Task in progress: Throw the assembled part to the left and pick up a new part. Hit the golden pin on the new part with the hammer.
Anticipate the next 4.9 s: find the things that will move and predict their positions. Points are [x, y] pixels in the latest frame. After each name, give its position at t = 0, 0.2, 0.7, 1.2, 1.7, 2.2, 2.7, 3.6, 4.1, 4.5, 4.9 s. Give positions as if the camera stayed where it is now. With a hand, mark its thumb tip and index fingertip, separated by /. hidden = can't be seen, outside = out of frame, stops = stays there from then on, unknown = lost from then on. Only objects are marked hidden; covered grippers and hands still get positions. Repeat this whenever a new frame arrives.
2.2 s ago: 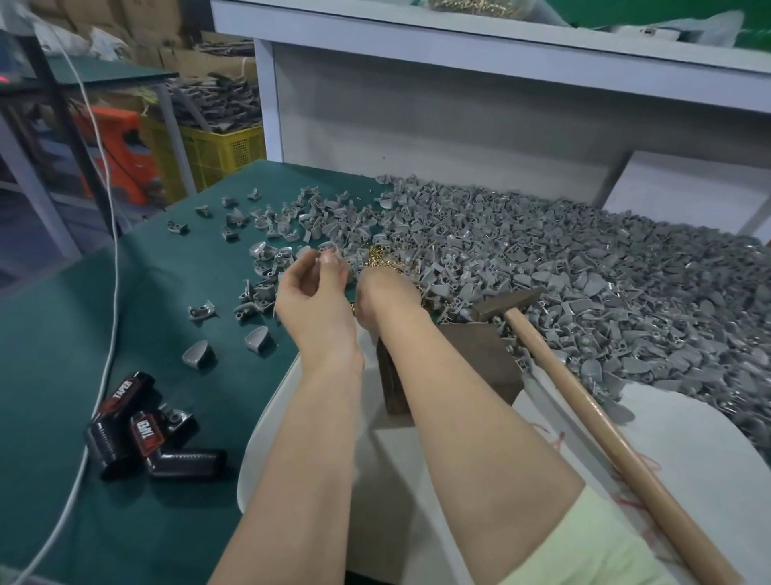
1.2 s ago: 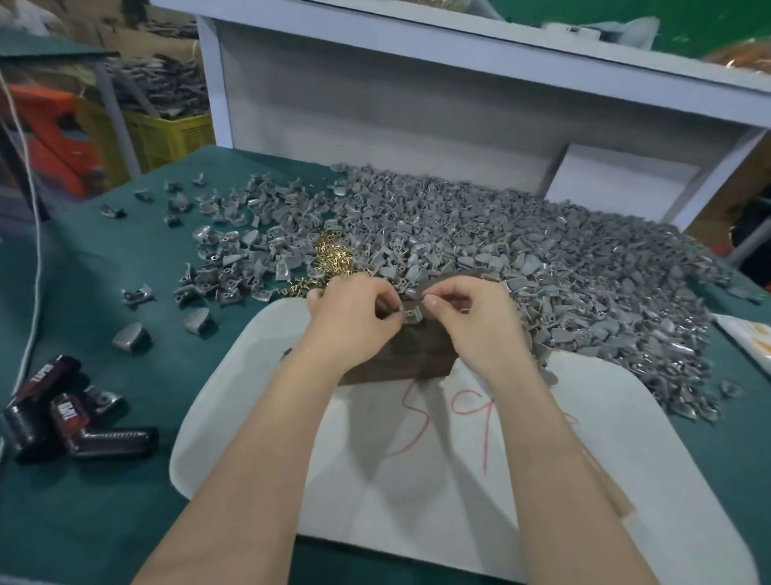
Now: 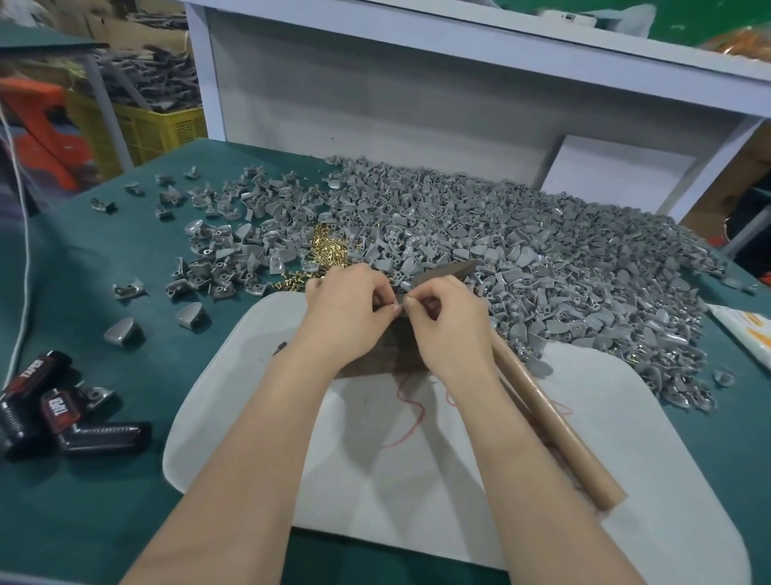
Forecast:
wooden-handled hammer: [528, 388] [528, 388] [528, 388] [528, 388] [528, 388] [461, 301] [475, 254] [454, 289] [483, 360] stops
small gray part: [401, 305] [401, 305] [400, 305] [401, 305] [400, 304] [406, 307] [401, 304] [400, 303] [412, 289] hidden hidden
left hand: [402, 296]/[395, 303] [399, 296]/[394, 304] [402, 293]/[397, 302] [392, 293]/[394, 301] [391, 294]/[394, 300] [401, 297]/[397, 305] [393, 295]/[390, 304] [391, 295]/[388, 303] [405, 281]/[409, 275] [294, 247]/[294, 230] [279, 258]/[277, 237]
right hand: [409, 297]/[403, 301] [412, 297]/[407, 303] [412, 293]/[405, 295] [409, 295]/[404, 301] [412, 294]/[405, 301] [455, 320]/[476, 321] [478, 275]/[477, 231] [457, 303]/[456, 280] [416, 288]/[412, 281] [437, 256]/[434, 228] [333, 272]/[311, 257]

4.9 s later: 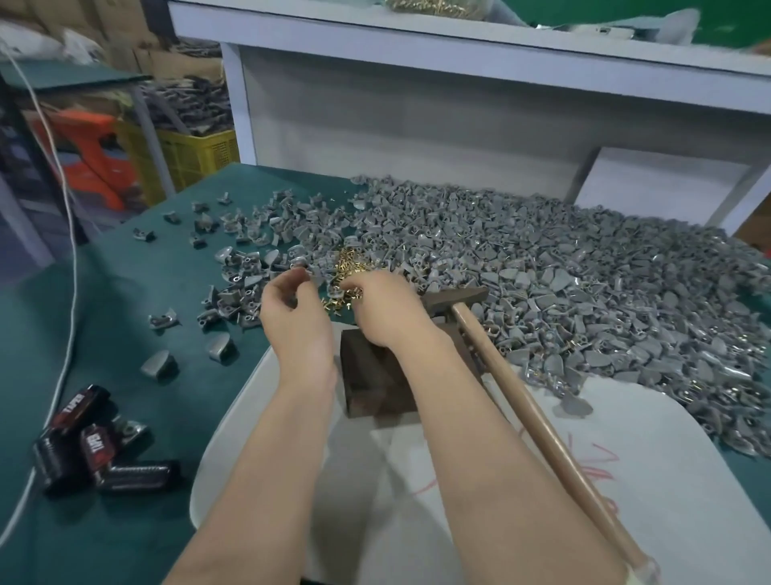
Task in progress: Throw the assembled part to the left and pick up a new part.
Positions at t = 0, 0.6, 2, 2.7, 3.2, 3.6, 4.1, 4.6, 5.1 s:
small gray part: hidden hidden [365, 298] [363, 299] [406, 330] [406, 334] [399, 331] stops
left hand: [305, 288]/[302, 267] [306, 289]/[304, 269] [358, 302]/[363, 291] [356, 301]/[361, 291] [400, 332]/[401, 333] [400, 332]/[408, 331] [408, 330]/[395, 333] [397, 328]/[395, 334] [396, 330]/[395, 337]
right hand: [358, 300]/[337, 284] [354, 299]/[351, 306] [376, 313]/[376, 306] [373, 311]/[376, 315] [409, 306]/[399, 304] [409, 319]/[404, 321] [410, 319]/[403, 317] [408, 317]/[403, 311] [404, 321]/[397, 319]

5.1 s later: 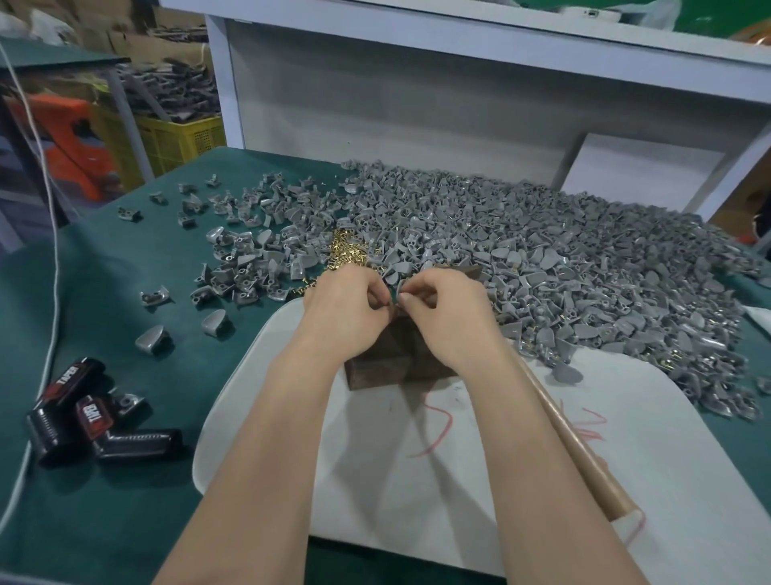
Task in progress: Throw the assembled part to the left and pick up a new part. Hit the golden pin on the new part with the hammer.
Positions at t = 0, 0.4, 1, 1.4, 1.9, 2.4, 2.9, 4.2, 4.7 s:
wooden-handled hammer: [545, 400] [545, 400] [545, 400] [545, 400] [494, 357] [499, 295] [498, 333] [512, 359] [512, 359]
small gray part: [396, 306] [396, 306] [397, 307] [405, 306] [404, 307] [409, 308] [404, 310] [420, 299] hidden
left hand: [393, 304]/[393, 309] [397, 303]/[393, 307] [397, 303]/[393, 307] [398, 305]/[392, 308] [398, 306]/[394, 310] [402, 306]/[400, 311] [395, 308]/[397, 311] [410, 294]/[411, 296] [278, 202]/[274, 173]
right hand: [400, 295]/[394, 293] [404, 295]/[401, 300] [404, 293]/[400, 302] [425, 283]/[408, 290] [478, 323]/[481, 340] [493, 301]/[498, 320] [479, 336]/[453, 276] [433, 289]/[432, 272] unknown

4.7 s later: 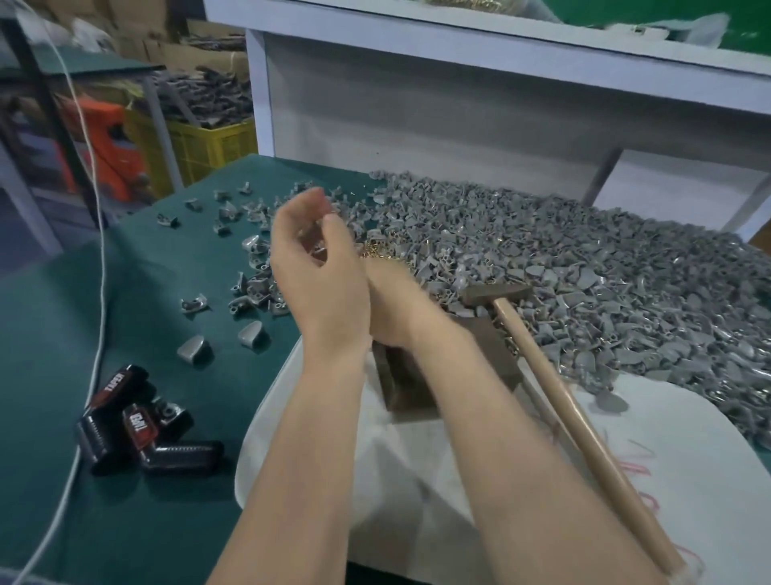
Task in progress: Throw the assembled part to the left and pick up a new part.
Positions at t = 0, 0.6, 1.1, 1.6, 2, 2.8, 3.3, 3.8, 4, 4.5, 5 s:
small gray part: [251, 334] [427, 252] [396, 266] [398, 265] [402, 272] [416, 277] [467, 333] [458, 335] stops
tiny golden pin: hidden hidden hidden [407, 262] [405, 261] [423, 281] [441, 285] [465, 292] [465, 285] [476, 300] hidden
left hand: [327, 218]/[326, 190] [412, 261]/[425, 237] [399, 266]/[397, 253] [402, 264]/[407, 250] [404, 273]/[395, 254] [413, 267]/[416, 265] [464, 321]/[458, 320] [464, 288]/[476, 283] [460, 287]/[469, 289] [452, 289]/[459, 294] [462, 334]/[453, 336]

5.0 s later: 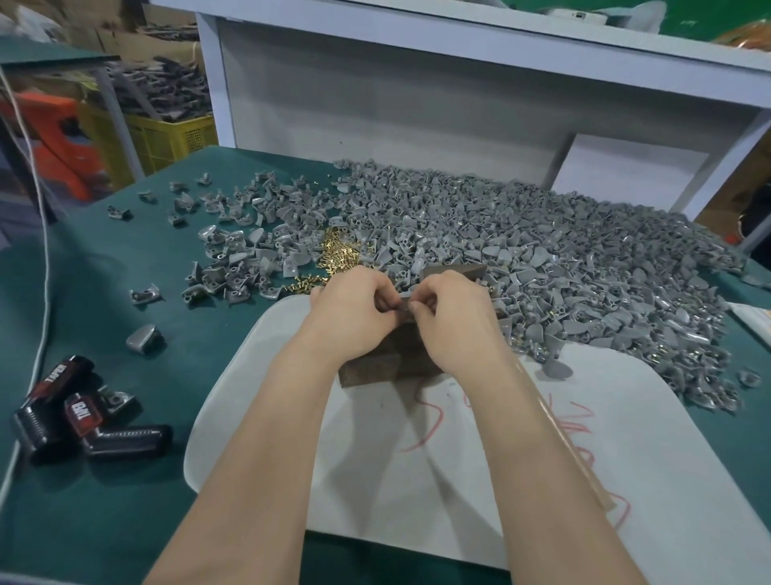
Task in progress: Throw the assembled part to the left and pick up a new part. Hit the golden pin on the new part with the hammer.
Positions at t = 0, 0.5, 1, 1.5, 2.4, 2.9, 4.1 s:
wooden-handled hammer: [536, 400] [536, 400] [536, 400] [536, 400] [536, 400] [478, 314] [507, 323]
right hand: [411, 297]/[407, 301] [419, 292]/[409, 291] [415, 299]/[411, 301] [418, 301]/[406, 294] [414, 299]/[409, 301] [470, 331]/[492, 331] [505, 324]/[490, 270]

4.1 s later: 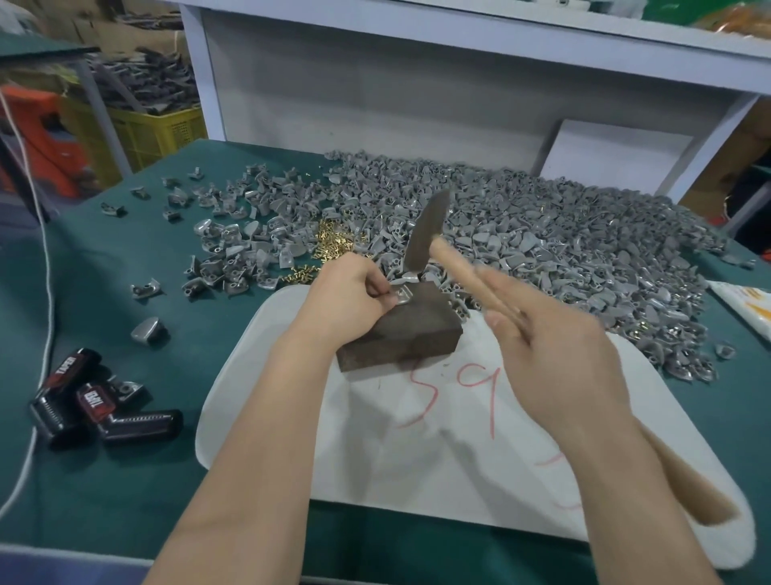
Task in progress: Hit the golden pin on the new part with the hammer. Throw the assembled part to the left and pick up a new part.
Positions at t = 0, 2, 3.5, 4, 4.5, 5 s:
wooden-handled hammer: [494, 304] [503, 356] stops
small gray part: [147, 329] [353, 232] [313, 187] [311, 191] [320, 194] [347, 213]
left hand: [396, 298]/[394, 301] [328, 204]/[333, 180] [301, 190]/[301, 193] [300, 193]/[299, 197] [309, 194]/[308, 197] [341, 207]/[343, 212]
right hand: [494, 306]/[478, 255] [342, 228]/[332, 228] unknown

